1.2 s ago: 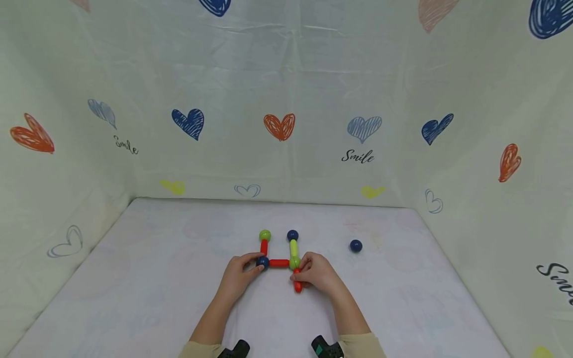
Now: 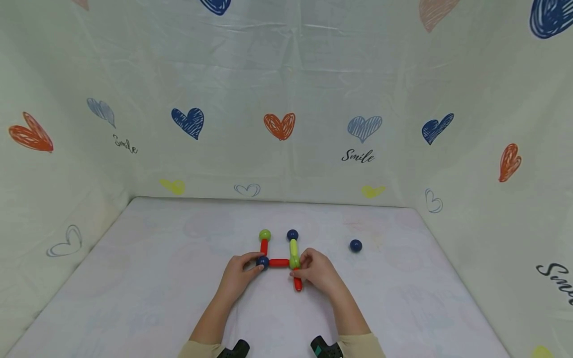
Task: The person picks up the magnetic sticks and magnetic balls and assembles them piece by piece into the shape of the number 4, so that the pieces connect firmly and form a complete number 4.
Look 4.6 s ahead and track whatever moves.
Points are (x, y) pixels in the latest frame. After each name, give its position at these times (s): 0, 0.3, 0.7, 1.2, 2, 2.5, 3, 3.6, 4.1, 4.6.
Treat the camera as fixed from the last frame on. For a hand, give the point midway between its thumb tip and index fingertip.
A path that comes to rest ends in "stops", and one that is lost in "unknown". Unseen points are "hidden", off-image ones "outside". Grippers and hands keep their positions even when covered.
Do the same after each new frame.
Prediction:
right hand: (293, 272) (290, 266) (288, 266) (288, 264) (305, 252) (327, 242) (344, 242) (351, 246) (352, 247) (354, 249)

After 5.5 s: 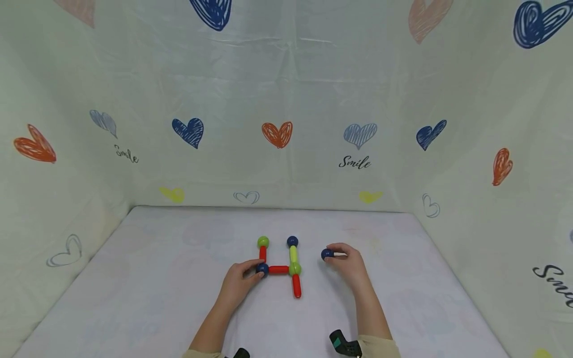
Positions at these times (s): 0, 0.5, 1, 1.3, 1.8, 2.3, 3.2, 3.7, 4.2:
dark blue magnetic ball: (328, 255) (314, 269) (306, 284) (304, 289) (303, 296) (302, 301) (299, 301) stops
right hand: (324, 256) (309, 271) (301, 288) (299, 293) (299, 301) stops

